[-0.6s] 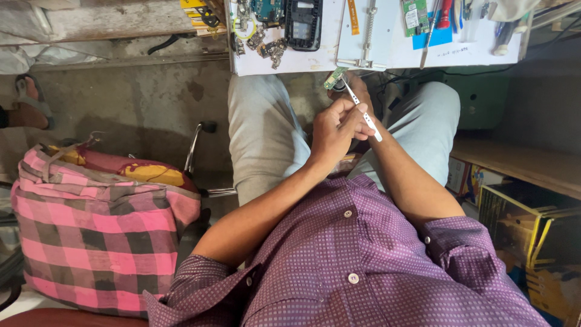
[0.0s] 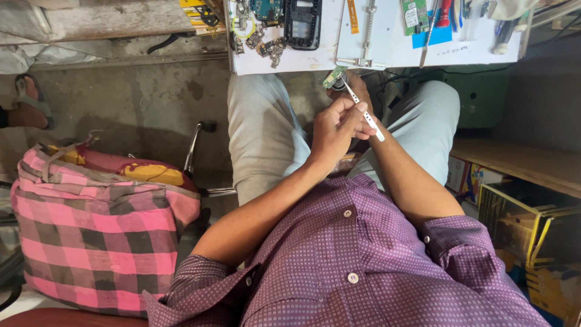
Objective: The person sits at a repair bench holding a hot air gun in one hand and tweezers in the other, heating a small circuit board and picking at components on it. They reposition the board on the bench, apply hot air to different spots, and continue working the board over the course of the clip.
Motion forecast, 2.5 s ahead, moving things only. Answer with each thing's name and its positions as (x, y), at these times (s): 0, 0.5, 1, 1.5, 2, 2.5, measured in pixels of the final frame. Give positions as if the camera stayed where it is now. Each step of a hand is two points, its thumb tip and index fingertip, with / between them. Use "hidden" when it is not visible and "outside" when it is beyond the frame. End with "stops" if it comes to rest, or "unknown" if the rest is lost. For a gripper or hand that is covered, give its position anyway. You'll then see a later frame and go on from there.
white metal tweezers: (363, 111) (362, 109) (363, 110) (362, 110) (361, 111) (352, 128)
left hand: (362, 105)/(364, 111) (360, 104)/(364, 110) (361, 104)/(364, 111) (361, 105)/(363, 110) (363, 110)/(363, 115) (354, 130)/(351, 137)

